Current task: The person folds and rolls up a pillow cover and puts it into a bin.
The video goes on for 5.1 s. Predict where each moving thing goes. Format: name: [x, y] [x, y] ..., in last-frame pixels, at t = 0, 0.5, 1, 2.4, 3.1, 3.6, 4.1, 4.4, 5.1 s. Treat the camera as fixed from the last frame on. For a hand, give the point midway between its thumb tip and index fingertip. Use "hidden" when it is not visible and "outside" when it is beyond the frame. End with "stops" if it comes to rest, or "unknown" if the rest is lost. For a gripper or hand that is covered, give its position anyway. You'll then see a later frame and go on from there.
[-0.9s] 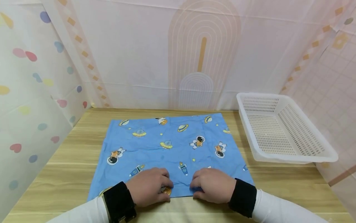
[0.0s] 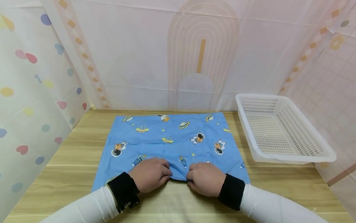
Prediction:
blue space-print pillow cover: [172, 151] [172, 150] [169, 148] [172, 148] [172, 150] [171, 149] [169, 151] [168, 156] [164, 164]
left hand: [163, 175] [156, 178] [139, 180] [93, 181] [83, 173] [79, 167] [75, 164] [74, 164] [72, 158]
right hand: [182, 183] [187, 182] [206, 181] [237, 183] [240, 183] [239, 176] [239, 174] [241, 172] [240, 167]

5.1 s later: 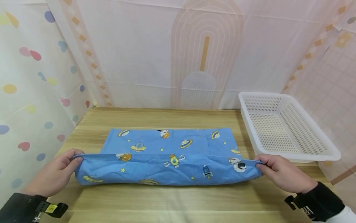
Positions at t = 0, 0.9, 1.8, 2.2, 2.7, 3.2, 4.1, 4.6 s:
blue space-print pillow cover: [169, 162] [168, 164] [162, 169] [160, 167] [160, 164] [163, 163] [164, 164] [165, 161]
left hand: [77, 157] [77, 151] [65, 157] [73, 149] [76, 143] [83, 141] [88, 150] [92, 140]
right hand: [245, 166] [244, 156] [239, 154] [234, 145] [231, 138] [227, 142] [223, 150] [225, 148]

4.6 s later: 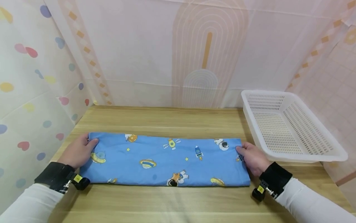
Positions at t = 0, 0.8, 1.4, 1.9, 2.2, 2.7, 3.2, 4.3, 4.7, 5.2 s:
left hand: [92, 139] [95, 139] [100, 142] [100, 142] [99, 142] [96, 142] [95, 144] [103, 138] [153, 169] [160, 178]
right hand: [227, 148] [228, 147] [229, 150] [230, 149] [229, 148] [230, 147] [229, 148] [225, 147] [189, 173] [175, 181]

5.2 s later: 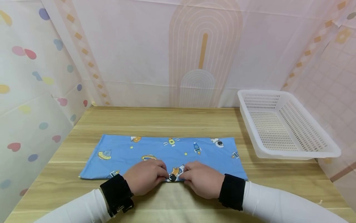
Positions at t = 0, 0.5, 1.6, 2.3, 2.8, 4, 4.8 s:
blue space-print pillow cover: [167, 158] [167, 158] [167, 159] [167, 158] [166, 156] [169, 147] [173, 140]
left hand: [159, 178] [155, 177] [116, 172] [103, 170] [104, 169] [112, 165] [120, 158]
right hand: [174, 180] [179, 182] [214, 179] [221, 178] [214, 170] [212, 154] [213, 145]

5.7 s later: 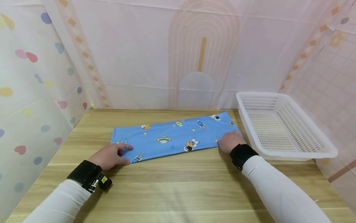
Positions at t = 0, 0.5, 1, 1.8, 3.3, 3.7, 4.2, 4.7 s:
left hand: [125, 155] [111, 135] [107, 128] [111, 131] [110, 131] [111, 131] [111, 132] [115, 132]
right hand: [215, 141] [190, 140] [126, 158] [106, 171] [105, 165] [107, 161] [113, 163] [114, 163]

